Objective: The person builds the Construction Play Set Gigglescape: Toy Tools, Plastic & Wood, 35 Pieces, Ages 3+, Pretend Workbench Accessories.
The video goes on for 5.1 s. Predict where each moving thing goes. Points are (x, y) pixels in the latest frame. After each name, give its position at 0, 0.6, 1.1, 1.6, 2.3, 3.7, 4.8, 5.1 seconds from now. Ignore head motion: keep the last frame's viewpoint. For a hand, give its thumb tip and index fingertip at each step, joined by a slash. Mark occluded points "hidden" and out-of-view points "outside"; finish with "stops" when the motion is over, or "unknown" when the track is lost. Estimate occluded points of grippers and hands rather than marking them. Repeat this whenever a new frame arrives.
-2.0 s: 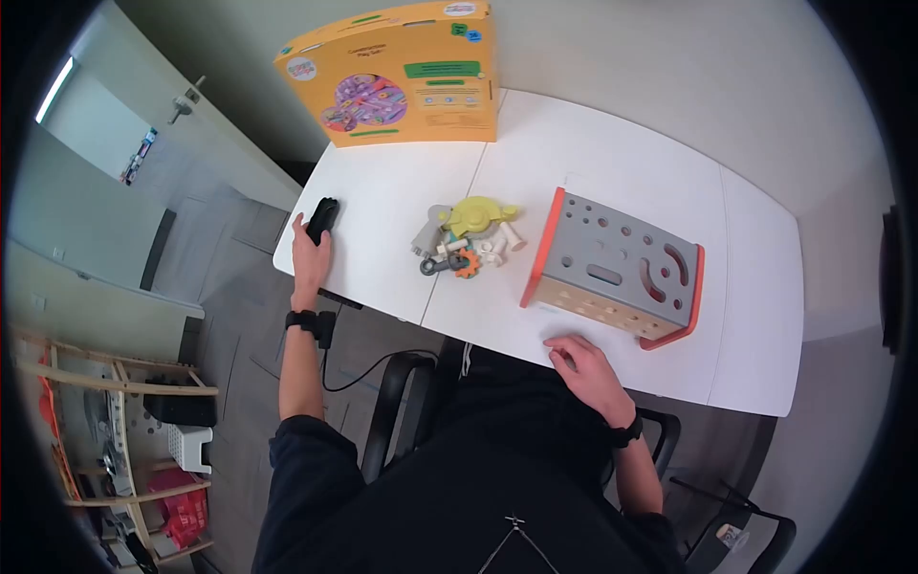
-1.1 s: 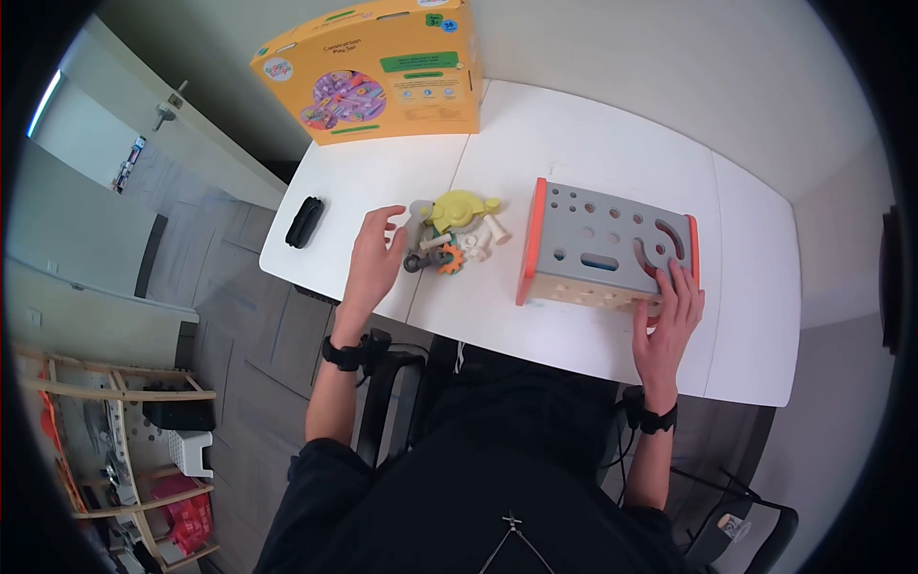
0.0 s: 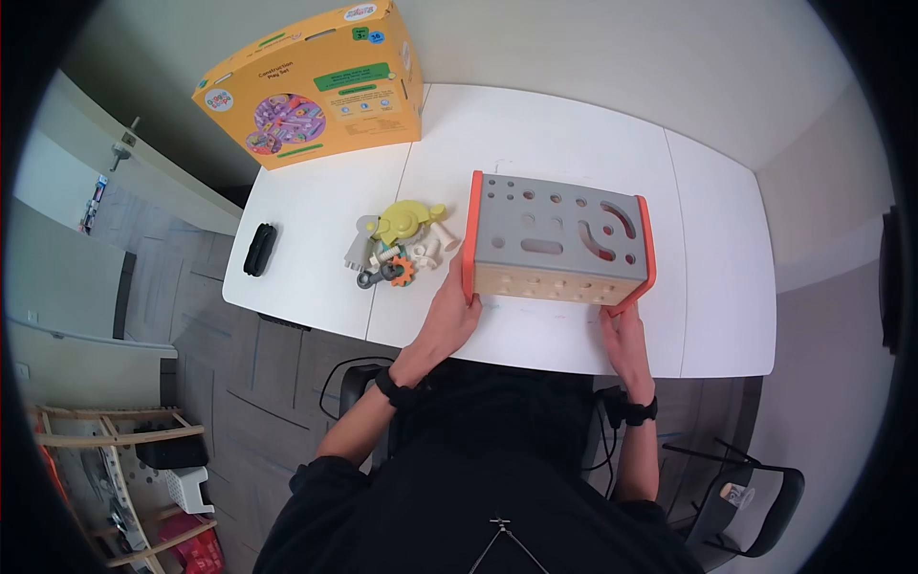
wooden toy toolbox with orange ends and blue handle: (556, 241) (577, 221) (553, 268) (549, 271) (553, 270) (546, 269) stops
cream toy bolt: (384, 255) (384, 255) (384, 255) (384, 255) (388, 254) (444, 295) (478, 293) (478, 293)
left hand: (476, 301)/(465, 243) (484, 293)/(463, 198) (486, 295)/(458, 234) (427, 267)/(429, 243) (373, 268)/(379, 249) (435, 303)/(447, 285) (410, 257)/(412, 255) (414, 255)/(408, 248)
right hand: (596, 317)/(604, 298) (653, 321)/(668, 270) (632, 295)/(638, 260) (631, 296)/(633, 264) (633, 297)/(637, 262) (631, 298)/(637, 262) (633, 296)/(636, 262) (643, 298)/(670, 264)

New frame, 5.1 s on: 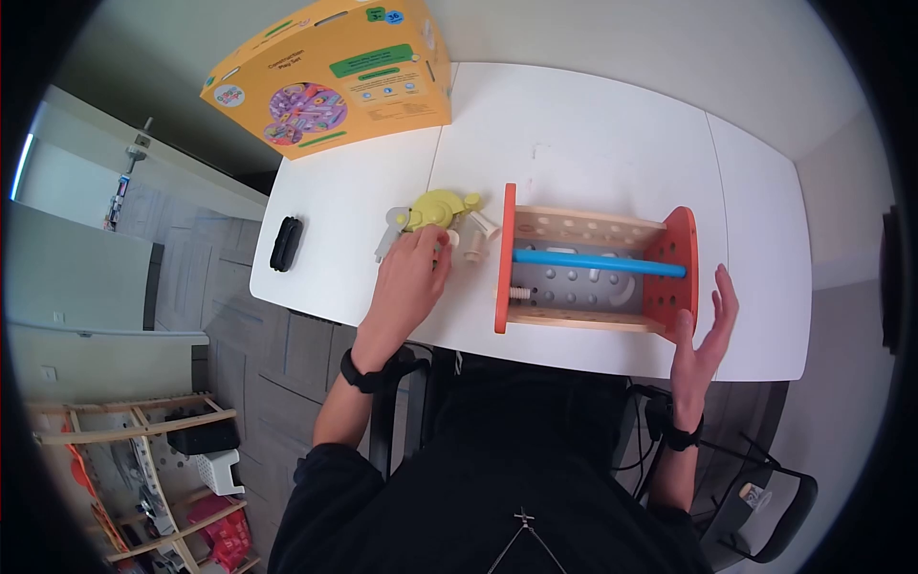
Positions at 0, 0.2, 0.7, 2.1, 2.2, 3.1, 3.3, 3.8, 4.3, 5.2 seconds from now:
cream toy bolt: (518, 293) (518, 293) hidden (493, 295) (494, 296) hidden hidden hidden hidden hidden
cream toy nut: (450, 238) (479, 265) (531, 303) (532, 292) (532, 292) (533, 290) (533, 290) hidden hidden hidden
left hand: (449, 252)/(443, 244) (482, 282)/(470, 257) (532, 317)/(533, 285) (523, 283)/(501, 237) stops
right hand: (689, 307)/(719, 272) (636, 326)/(643, 302) (535, 307)/(546, 289) (533, 298)/(539, 288) (533, 301)/(539, 289) (533, 302)/(536, 288) (532, 299)/(535, 283) (534, 297)/(540, 286) (525, 297)/(526, 294) (525, 299)/(521, 297)

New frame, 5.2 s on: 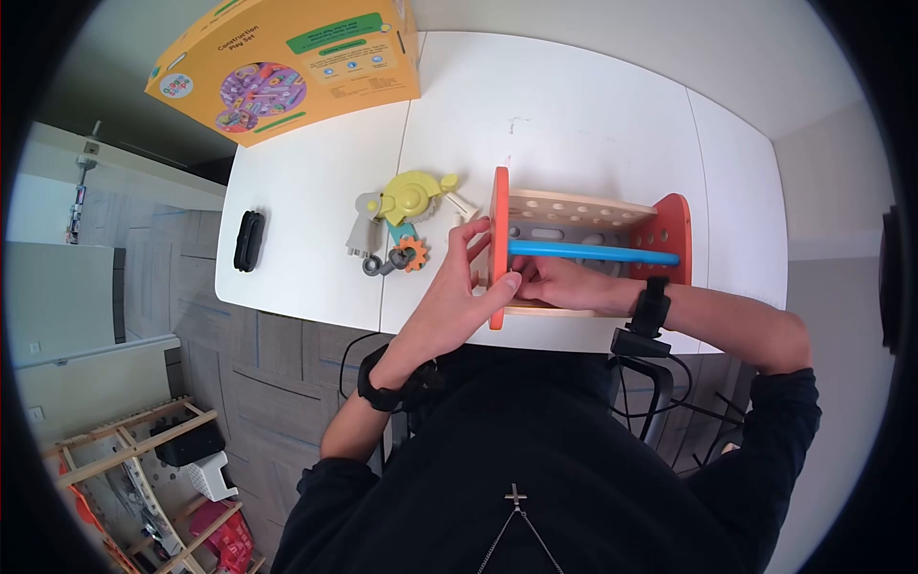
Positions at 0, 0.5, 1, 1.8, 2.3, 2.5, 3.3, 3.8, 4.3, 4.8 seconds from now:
right hand: (512, 286)/(506, 282) (509, 282)/(498, 271) (515, 279)/(501, 269) (510, 280)/(501, 272) (508, 275)/(500, 271) (507, 277)/(502, 274) (495, 279)/(492, 268) (495, 283)/(484, 276) (500, 276)/(493, 272) (499, 282)/(502, 268)

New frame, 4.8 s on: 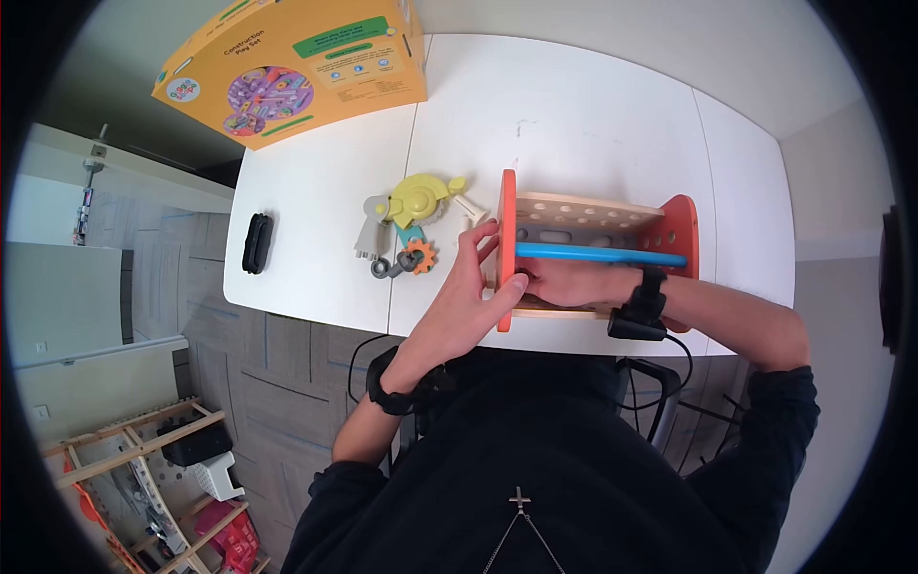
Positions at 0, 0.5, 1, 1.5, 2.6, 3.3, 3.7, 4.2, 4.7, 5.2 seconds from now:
wooden toy toolbox with orange ends and blue handle: (592, 257) (593, 257) (591, 256) (590, 256) (591, 264) (574, 276) (574, 277) (573, 279) (604, 265) (578, 263)
cream toy bolt: hidden hidden (463, 232) (463, 232) (463, 232) (463, 232) (463, 247) (462, 268) (462, 247) (462, 229)
right hand: (506, 284)/(510, 271) (506, 284)/(514, 276) (508, 284)/(501, 274) (507, 287)/(491, 279) (680, 271)/(690, 216) (668, 291)/(683, 234) (664, 296)/(681, 237) (662, 283)/(659, 261) (694, 287)/(682, 287) (667, 317)/(652, 308)

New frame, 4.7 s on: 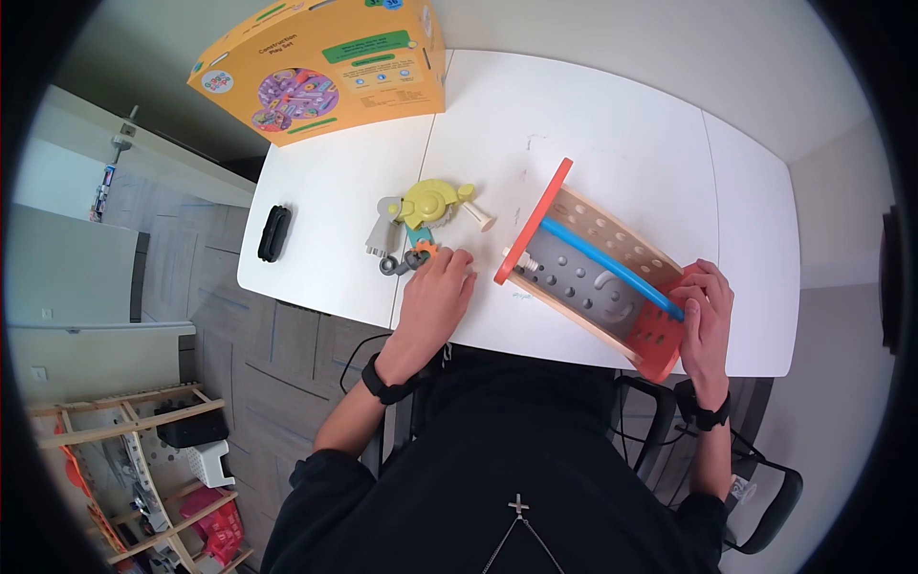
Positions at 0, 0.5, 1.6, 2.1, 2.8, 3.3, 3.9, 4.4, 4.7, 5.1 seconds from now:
wooden toy toolbox with orange ends and blue handle: (600, 273) (572, 267) (572, 266) (581, 258) (569, 267) stops
dark gray toy bolt: (412, 261) hidden (438, 270) (568, 330) (631, 296) (597, 294) (593, 296) (588, 297) stops
dark gray toy nut: (389, 264) (389, 264) (389, 264) (389, 264) (389, 264) (389, 264) (367, 269) (566, 278) (590, 280) (610, 282)
left hand: (473, 277)/(465, 266) (446, 260)/(443, 232) (449, 278)/(440, 260) (572, 369)/(588, 350) (522, 334)/(495, 278) (511, 319)/(507, 279) (365, 277)/(356, 265) (523, 300)/(535, 275) (542, 289)/(555, 279) (566, 299)/(564, 285)
right hand: (687, 297)/(678, 299) (658, 323)/(646, 318) (600, 339)/(610, 325) (585, 390)/(602, 355) (640, 302)/(637, 291) (616, 303)/(610, 290) (607, 308)/(599, 292) stops

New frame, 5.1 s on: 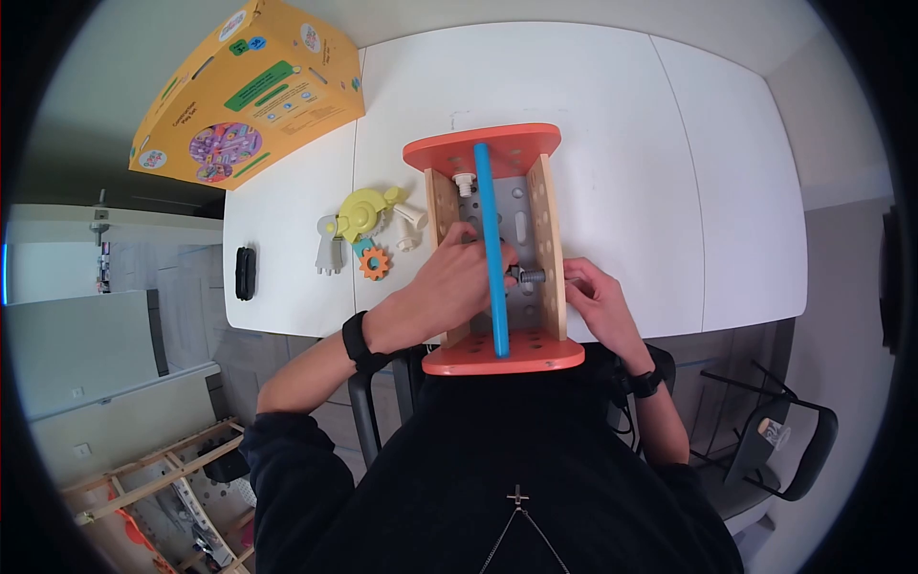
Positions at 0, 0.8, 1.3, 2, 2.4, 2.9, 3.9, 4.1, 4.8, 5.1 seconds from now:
dark gray toy nut: (515, 273) (522, 277) (523, 277) (527, 279) (529, 280) (529, 281) (535, 277) stops
left hand: (507, 284)/(504, 270) (517, 287)/(509, 270) (513, 284)/(509, 265) (515, 284)/(510, 264) (517, 282)/(512, 262) (520, 286)/(510, 268) (535, 278)/(525, 266) (530, 284)/(526, 258) (538, 281)/(525, 273) (535, 282)/(521, 270)

